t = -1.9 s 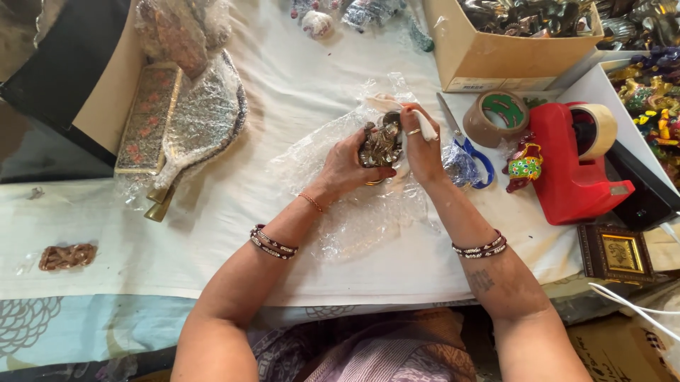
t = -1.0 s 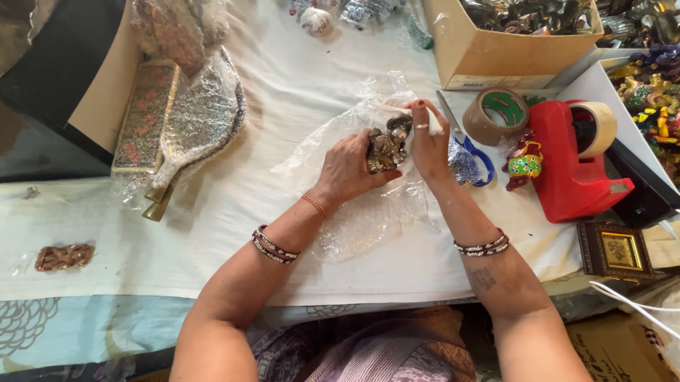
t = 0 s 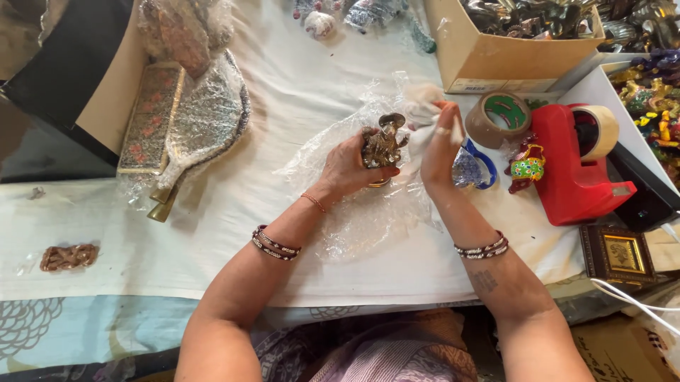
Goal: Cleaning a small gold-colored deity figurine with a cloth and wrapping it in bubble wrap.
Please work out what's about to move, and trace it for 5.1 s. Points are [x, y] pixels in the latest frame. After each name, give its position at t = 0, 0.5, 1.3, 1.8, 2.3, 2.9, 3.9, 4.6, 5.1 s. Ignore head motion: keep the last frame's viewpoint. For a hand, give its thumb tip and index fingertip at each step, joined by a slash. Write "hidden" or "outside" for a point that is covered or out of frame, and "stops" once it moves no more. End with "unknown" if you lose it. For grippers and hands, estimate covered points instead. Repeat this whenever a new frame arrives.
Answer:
gold deity figurine: [382, 146] [378, 150] [334, 120] [338, 129] [347, 134] [348, 135] [350, 130] [369, 142] [360, 150]
white cloth: [427, 115] [402, 147] [370, 137] [369, 146] [380, 172] [382, 168] [454, 81] [461, 77] [441, 102]
left hand: [397, 173]/[378, 134] [393, 170]/[383, 145] [347, 114]/[347, 107] [329, 111]/[348, 114] [338, 114]/[357, 119] [339, 115]/[358, 117] [348, 114]/[357, 117] [377, 134]/[373, 132] [327, 112]/[346, 108]
right hand: [452, 104]/[429, 107] [412, 107]/[395, 118] [370, 144]/[374, 128] [371, 144]/[370, 135] [377, 138]/[370, 136] [381, 134]/[370, 135] [446, 93]/[461, 70] [428, 108]/[440, 75] [352, 162]/[376, 103]

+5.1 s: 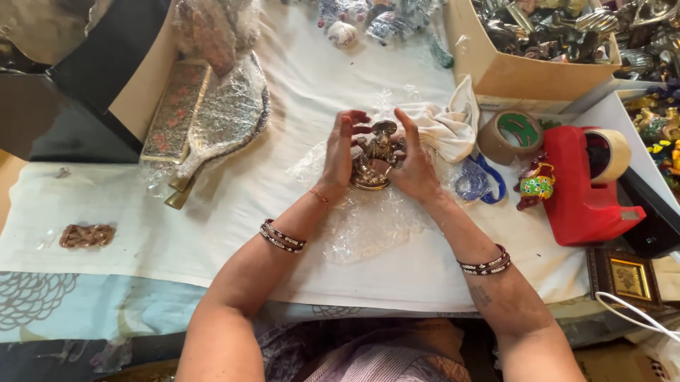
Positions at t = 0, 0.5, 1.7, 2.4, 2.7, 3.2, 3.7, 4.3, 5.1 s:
gold deity figurine: [375, 156] [417, 131] [417, 132] [442, 104] [428, 115] [445, 110] [479, 103] [419, 116] [454, 105]
clear bubble wrap sheet: [370, 197] [364, 192] [363, 183] [365, 158] [359, 173] [370, 198] [363, 197] [349, 178] [347, 178]
left hand: [346, 117]/[364, 115] [365, 148]/[351, 136] [377, 145]/[384, 135] [368, 149]/[350, 119] [384, 158]/[378, 139] [402, 179]/[401, 162] [373, 175]/[365, 140] [375, 149]/[352, 121] [365, 139]/[361, 120]
right hand: [366, 168]/[395, 111] [410, 132]/[444, 108] [412, 132]/[429, 119] [438, 119]/[460, 89] [415, 131]/[438, 102] [433, 123]/[460, 102] [462, 111]/[494, 100] [411, 127]/[436, 103] [441, 119]/[468, 98]

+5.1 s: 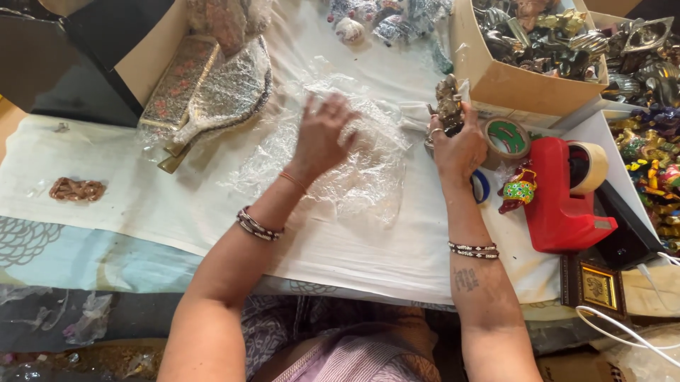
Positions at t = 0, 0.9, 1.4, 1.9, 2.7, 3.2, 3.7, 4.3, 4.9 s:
gold deity figurine: [447, 108] [447, 110] [363, 139] [363, 153] [370, 155] [348, 150] [344, 150] [324, 167] [345, 158]
clear bubble wrap sheet: [336, 161] [350, 187] stops
left hand: [359, 132]/[357, 113] [373, 161]/[367, 135] [336, 107]/[354, 107] [356, 133]/[358, 123] [366, 177]/[367, 138] [333, 136]/[334, 123] [334, 132]/[334, 125] [338, 128]/[335, 121] [310, 90]/[296, 75]
right hand: [434, 121]/[461, 103] [432, 123]/[459, 106] [368, 154]/[370, 126] [368, 150]/[377, 128] [434, 113]/[411, 122] [375, 140]/[366, 129] [371, 141]/[362, 132] [345, 169]/[343, 154] [384, 148]/[374, 144]

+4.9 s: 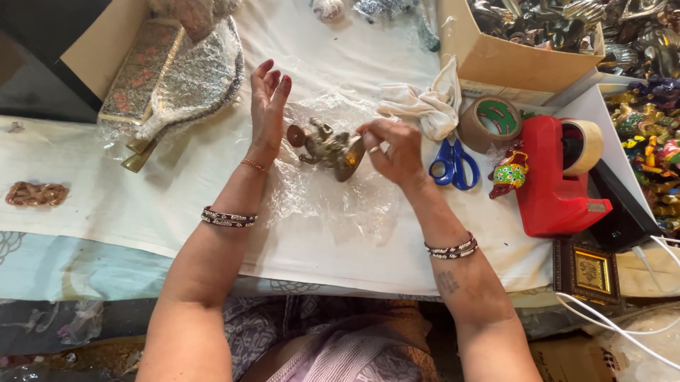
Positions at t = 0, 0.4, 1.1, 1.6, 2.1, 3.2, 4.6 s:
gold deity figurine: [327, 149] [335, 144] [345, 135] [346, 136] [362, 135] [374, 135] [355, 135]
clear bubble wrap sheet: [331, 176] [331, 176] [332, 180] [330, 183] [331, 184] [342, 154] [329, 123]
left hand: [286, 76]/[272, 60] [312, 90]/[304, 77] [327, 111]/[317, 104] [322, 104]/[314, 100] [367, 135]/[360, 110] [380, 106]/[375, 104] [371, 204]/[380, 187]
right hand: [368, 135]/[357, 131] [361, 126]/[361, 116] [356, 145]/[360, 117] [361, 139]/[365, 122] [368, 131]/[370, 116] [451, 99]/[396, 91] [378, 111]/[375, 100]

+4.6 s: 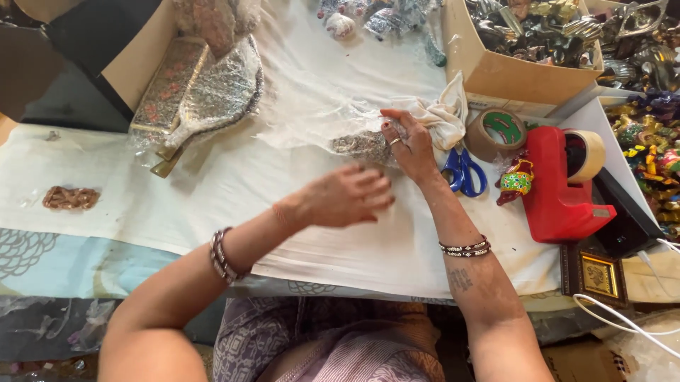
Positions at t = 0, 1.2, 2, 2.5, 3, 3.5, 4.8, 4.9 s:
gold deity figurine: [363, 145] [358, 145] [353, 154] [357, 154] [373, 157] [370, 159] [375, 155] [375, 155]
clear bubble wrap sheet: [340, 134] [352, 135] [346, 141] [351, 131] [339, 145] [320, 148] stops
left hand: [379, 212]/[387, 195] [346, 116]/[342, 111] [352, 108]/[348, 100] [367, 85]/[359, 86] [371, 160]/[372, 149] [371, 173]/[389, 158] [377, 165]/[386, 150] [376, 165]/[384, 148]
right hand: [386, 123]/[383, 114] [369, 143]/[372, 130] [381, 145]/[375, 136] [378, 146]/[373, 137] [377, 152]/[387, 121] [390, 133]/[385, 111] [403, 152]/[388, 135] [399, 158]/[388, 137]

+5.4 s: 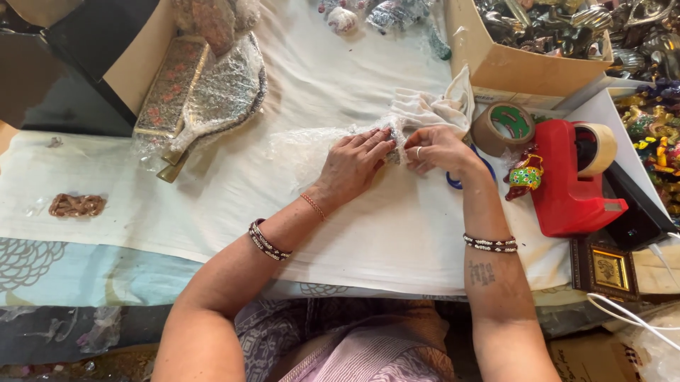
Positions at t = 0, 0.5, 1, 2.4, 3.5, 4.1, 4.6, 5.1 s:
gold deity figurine: [380, 152] [380, 149] [381, 148] [381, 148] [380, 153] [378, 158] [401, 117] [372, 145]
clear bubble wrap sheet: [329, 149] [329, 148] [329, 148] [326, 148] [328, 150] [323, 150] [375, 82] [350, 114]
left hand: [383, 162]/[392, 142] [380, 160]/[390, 139] [378, 158]/[388, 139] [377, 159]/[386, 137] [374, 161]/[374, 144] [370, 155]/[373, 149] [376, 155]/[374, 140] [358, 130]/[362, 128]
right hand: [407, 154]/[406, 153] [405, 124]/[396, 117] [422, 112]/[417, 109] [399, 127]/[394, 126] [380, 170]/[376, 124] [378, 162]/[371, 126] [397, 132]/[412, 103] [386, 146]/[379, 126]

